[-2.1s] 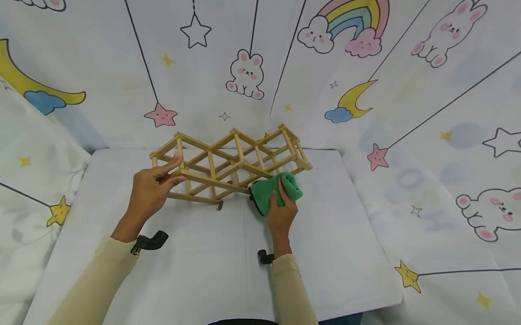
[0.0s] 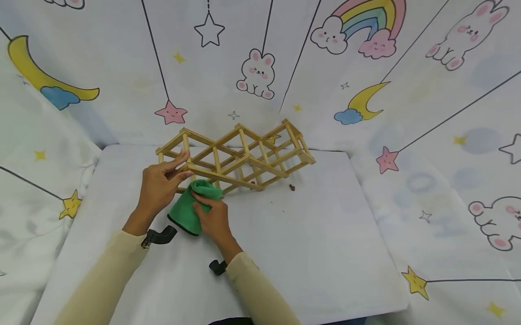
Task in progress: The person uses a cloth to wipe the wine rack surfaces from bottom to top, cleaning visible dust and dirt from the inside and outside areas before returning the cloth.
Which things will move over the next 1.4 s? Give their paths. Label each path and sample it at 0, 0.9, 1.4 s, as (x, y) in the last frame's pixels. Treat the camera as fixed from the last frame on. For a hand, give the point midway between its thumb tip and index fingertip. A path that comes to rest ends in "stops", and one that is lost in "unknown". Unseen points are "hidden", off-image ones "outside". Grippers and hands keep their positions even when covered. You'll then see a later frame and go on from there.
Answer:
green cloth with black edge: (194, 207) (248, 215) (247, 217)
right hand: (196, 198) (252, 213) (294, 177)

